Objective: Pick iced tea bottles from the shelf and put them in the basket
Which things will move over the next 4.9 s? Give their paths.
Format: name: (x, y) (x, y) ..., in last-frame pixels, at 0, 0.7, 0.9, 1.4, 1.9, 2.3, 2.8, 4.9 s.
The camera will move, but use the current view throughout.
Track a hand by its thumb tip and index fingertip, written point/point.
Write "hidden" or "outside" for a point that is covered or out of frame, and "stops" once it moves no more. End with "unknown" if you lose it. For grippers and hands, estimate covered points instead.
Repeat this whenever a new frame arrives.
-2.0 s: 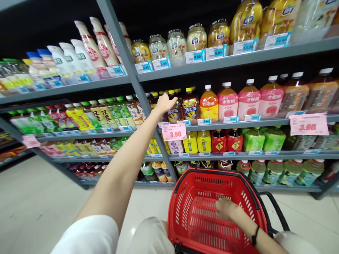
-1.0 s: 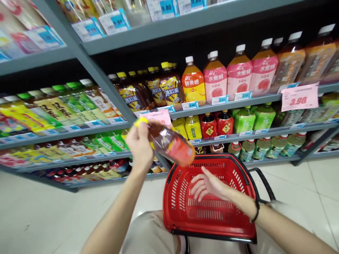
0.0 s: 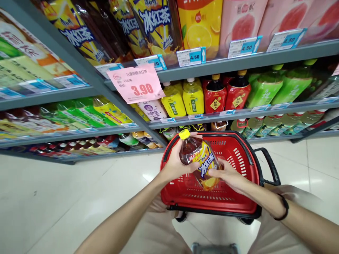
iced tea bottle with yellow cap: (200, 162) (210, 182) (209, 183) (211, 186) (211, 183) (211, 184) (208, 182) (187, 170)
left hand: (202, 165)/(197, 135) (218, 201)/(211, 154) (220, 206)/(214, 160) (223, 210)/(214, 163) (221, 211)/(211, 161) (220, 209)/(212, 162) (211, 179)/(200, 150) (171, 142)/(181, 143)
right hand: (205, 171)/(202, 162) (213, 158)/(196, 169) (211, 159)/(200, 168) (210, 161)/(198, 169) (211, 161)/(204, 175) (211, 162)/(204, 173) (209, 163)/(193, 171) unknown

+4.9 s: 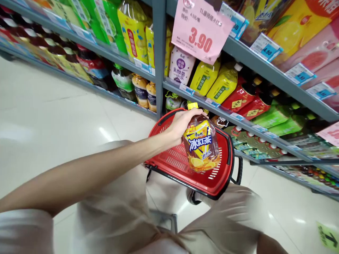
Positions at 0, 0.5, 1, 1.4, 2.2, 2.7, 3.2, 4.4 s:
iced tea bottle with yellow cap: (200, 141) (199, 142) (198, 138) (199, 138) (204, 142) (210, 150) (204, 157) (194, 155)
left hand: (203, 110)/(205, 116) (203, 111)/(205, 117) (201, 109)/(204, 115) (203, 110)/(206, 117) (209, 114)/(208, 123) (216, 157)/(217, 130) (213, 176)/(223, 145) (206, 133)/(195, 135)

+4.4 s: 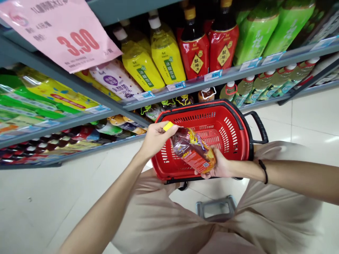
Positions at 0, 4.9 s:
iced tea bottle with yellow cap: (192, 150) (212, 133)
left hand: (179, 126)/(175, 133) (202, 62)/(189, 78)

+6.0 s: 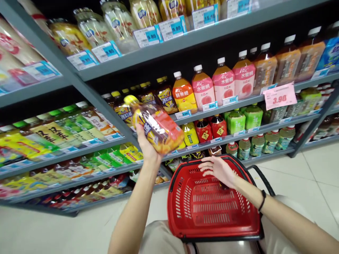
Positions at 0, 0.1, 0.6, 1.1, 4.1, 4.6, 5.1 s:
iced tea bottle with yellow cap: (174, 143) (175, 147) (192, 173) (196, 183) (210, 181) (210, 182) (207, 181)
right hand: (210, 157)/(202, 163) (207, 158)/(195, 165) (194, 186)/(193, 178) (194, 205)/(197, 179) unknown

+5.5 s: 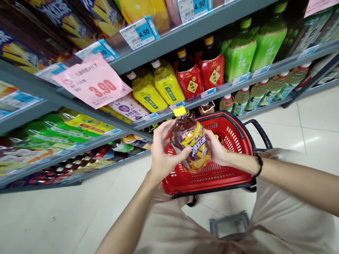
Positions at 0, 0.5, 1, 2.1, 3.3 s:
iced tea bottle with yellow cap: (191, 141) (188, 138) (196, 135) (189, 138) (181, 137)
left hand: (193, 151)/(172, 122) (187, 145)/(169, 118) (208, 177)/(177, 128) (193, 168)/(160, 120) (168, 155)/(157, 119)
right hand: (201, 130)/(186, 136) (195, 134)/(193, 151) (203, 125)/(193, 144) (197, 131)/(190, 155) (193, 151)/(191, 122)

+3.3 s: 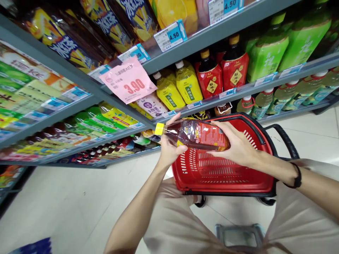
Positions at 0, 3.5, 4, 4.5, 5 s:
iced tea bottle with yellow cap: (197, 135) (226, 147) (226, 147) (226, 147) hidden
iced tea bottle with yellow cap: (65, 48) (78, 46) (83, 29) outside (215, 148)
left hand: (187, 150)/(177, 116) (95, 34)/outside (99, 25)/outside outside (221, 154)/(197, 118)
right hand: (209, 150)/(209, 121) (231, 163)/(230, 163) (233, 161)/(231, 162) (228, 163)/(230, 162) (214, 128)/(202, 145)

